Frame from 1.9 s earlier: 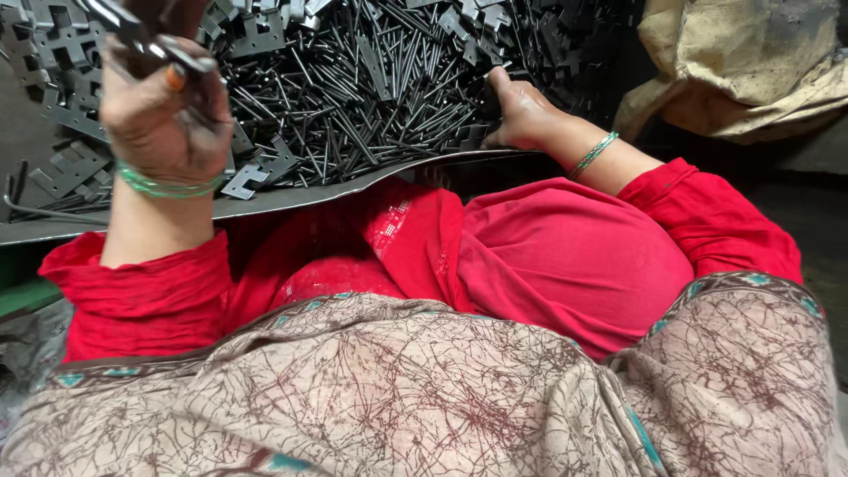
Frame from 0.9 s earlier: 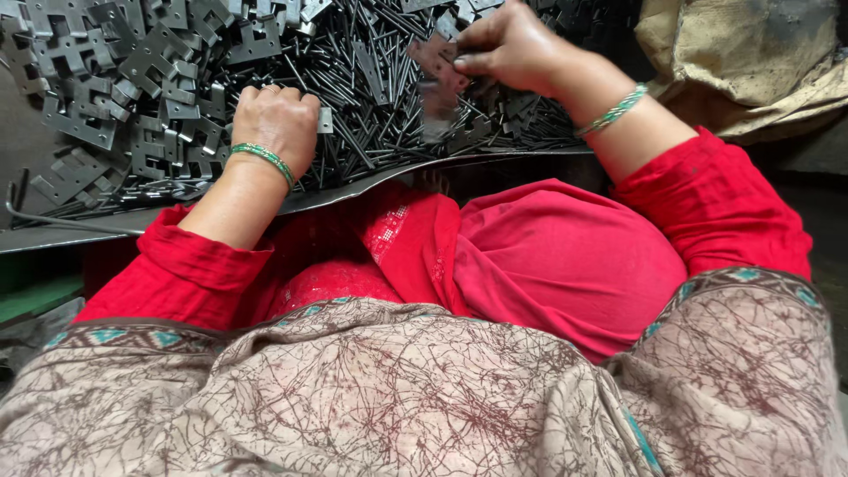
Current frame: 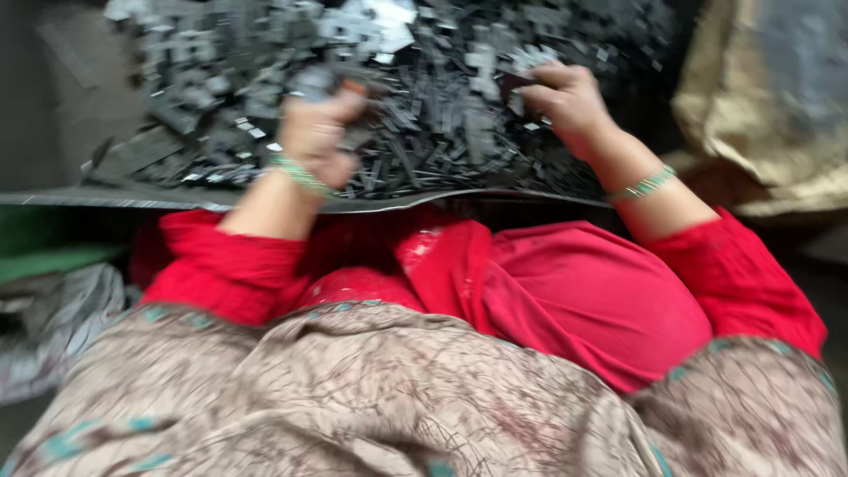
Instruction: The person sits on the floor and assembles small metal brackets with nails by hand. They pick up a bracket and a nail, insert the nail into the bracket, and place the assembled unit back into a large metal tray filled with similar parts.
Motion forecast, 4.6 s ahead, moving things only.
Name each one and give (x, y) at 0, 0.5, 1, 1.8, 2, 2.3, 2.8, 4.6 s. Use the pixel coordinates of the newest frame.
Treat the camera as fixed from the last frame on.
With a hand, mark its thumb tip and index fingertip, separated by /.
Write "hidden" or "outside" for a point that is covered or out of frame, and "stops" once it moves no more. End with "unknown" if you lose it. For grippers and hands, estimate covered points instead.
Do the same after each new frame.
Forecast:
notched steel hinge bracket: (325, 86) (414, 84) outside (802, 28) (802, 28) (802, 28) hidden hidden
dark notched hinge plate: (514, 87) (443, 90) hidden hidden hidden hidden hidden hidden
notched steel hinge bracket: hidden hidden hidden (312, 81) (341, 66) (269, 24) hidden (372, 100)
dark notched hinge plate: hidden hidden hidden (483, 134) (485, 139) (496, 112) (494, 129) hidden
left hand: (359, 82)/(355, 71) (452, 105)/(445, 89) (292, 104)/(259, 82) (333, 106)/(323, 103) (332, 84)/(342, 89) (293, 22)/(303, 29) (319, 75)/(321, 62) (375, 129)/(371, 105)
right hand: (513, 98)/(514, 87) (467, 109)/(456, 75) (799, 32)/outside (491, 140)/(488, 115) (498, 137)/(492, 122) (502, 127)/(487, 93) (503, 139)/(488, 122) (569, 48)/(577, 62)

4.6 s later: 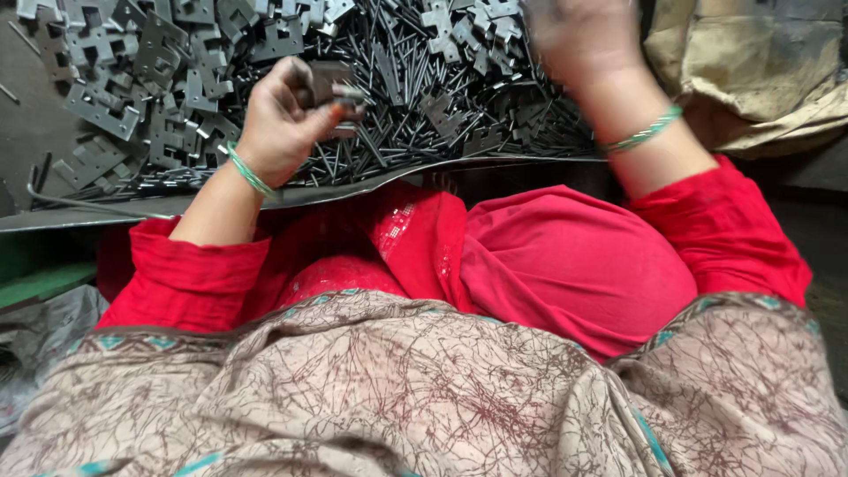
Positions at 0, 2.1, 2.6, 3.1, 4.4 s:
U-shaped hooked metal rod: (95, 207) hidden hidden hidden (155, 189)
left hand: (340, 117)/(332, 90) (210, 190)/(195, 165) (317, 104)/(309, 86) outside (175, 205)/(143, 195)
right hand: outside/(552, 14) (497, 55)/(479, 21) outside (500, 69)/(490, 32) (381, 78)/(346, 45)

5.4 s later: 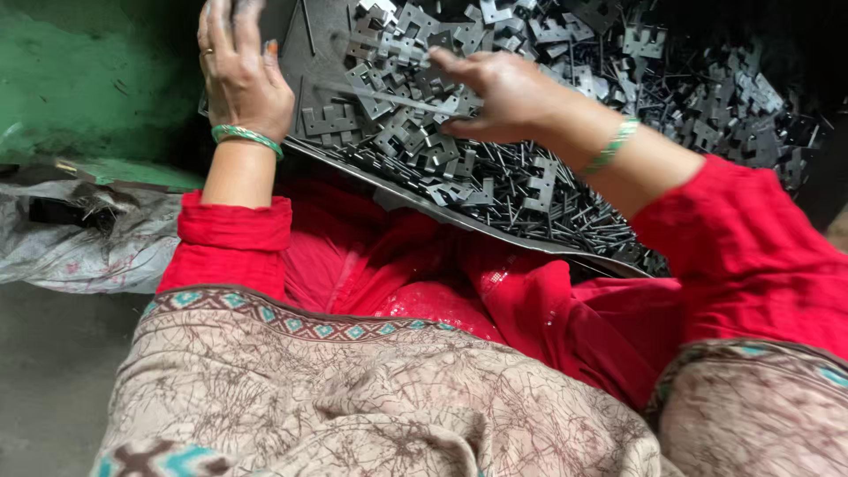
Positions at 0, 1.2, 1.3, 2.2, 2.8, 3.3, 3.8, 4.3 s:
U-shaped hooked metal rod: (398, 80) (614, 150) (647, 157) (409, 106) (464, 72) (613, 143) outside (505, 76)
left hand: (268, 52)/(258, 10) (267, 65)/(265, 38) (269, 65)/(267, 38) (263, 63)/(260, 30) (257, 63)/(258, 50) (262, 71)/(263, 51) (262, 78)/(263, 61) (261, 66)/(261, 45)
right hand: (456, 129)/(441, 49) (687, 212)/(667, 137) (708, 214)/(696, 132) (475, 117)/(440, 68) (543, 80)/(495, 21) (653, 208)/(665, 136) (427, 56)/outside (578, 117)/(556, 47)

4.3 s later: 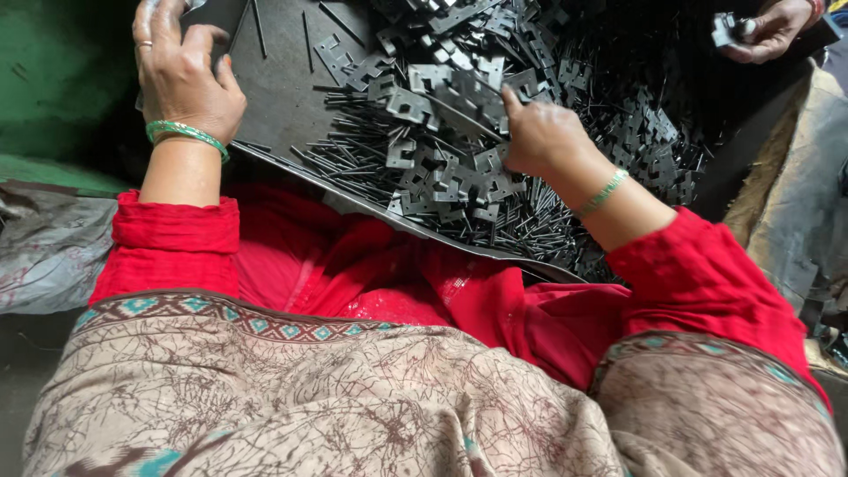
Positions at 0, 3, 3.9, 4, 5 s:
U-shaped hooked metal rod: (464, 103) (649, 202) (586, 189) (620, 195) (151, 0)
right hand: (529, 145)/(509, 82) (632, 218)/(632, 221) (622, 264)/(629, 214) (628, 260)/(642, 210) outside

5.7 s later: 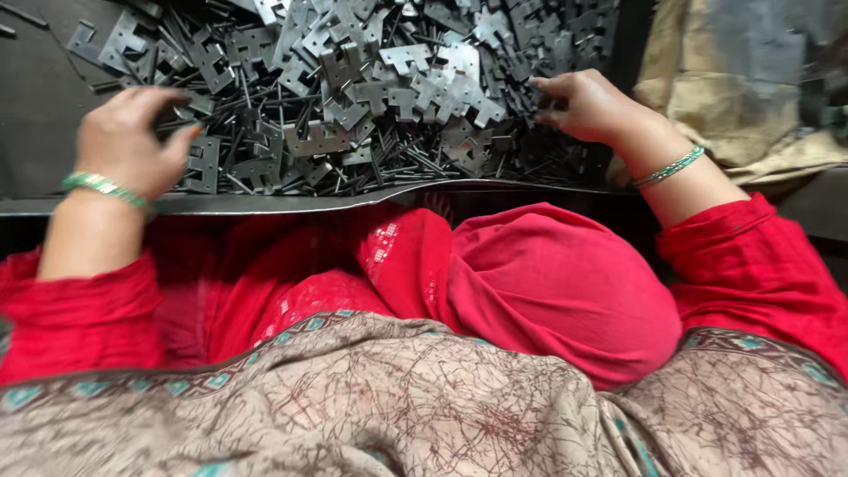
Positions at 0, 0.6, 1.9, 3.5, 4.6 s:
left hand: (198, 132)/(181, 111) (368, 82)/(375, 46) (411, 130)/(405, 115) (333, 161)/(359, 110) (324, 81)/(321, 77)
right hand: (534, 118)/(526, 81) (462, 144)/(448, 111) (511, 94)/(514, 72) (516, 94)/(508, 60) (504, 91)/(499, 71)

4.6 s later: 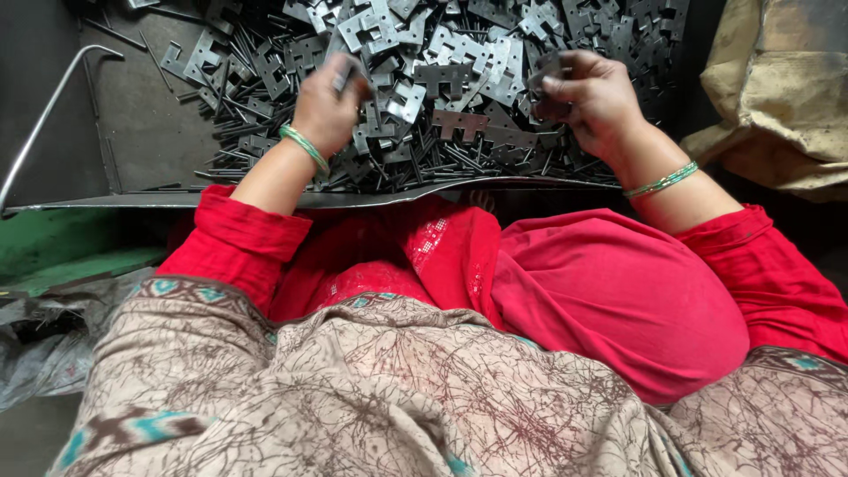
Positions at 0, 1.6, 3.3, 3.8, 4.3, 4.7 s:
notched steel hinge bracket: (344, 69) (358, 48) (445, 102) hidden hidden hidden
dark notched hinge plate: (549, 82) (489, 21) (481, 52) hidden hidden hidden
notched steel hinge bracket: hidden hidden hidden hidden (404, 88) (386, 51)
left hand: (363, 78)/(361, 75) outside (426, 52)/(443, 45) (432, 133)/(431, 92) (407, 106)/(412, 73) (391, 55)/(394, 50)
right hand: (544, 81)/(539, 60) (516, 58)/(474, 24) (484, 71)/(485, 14) unknown

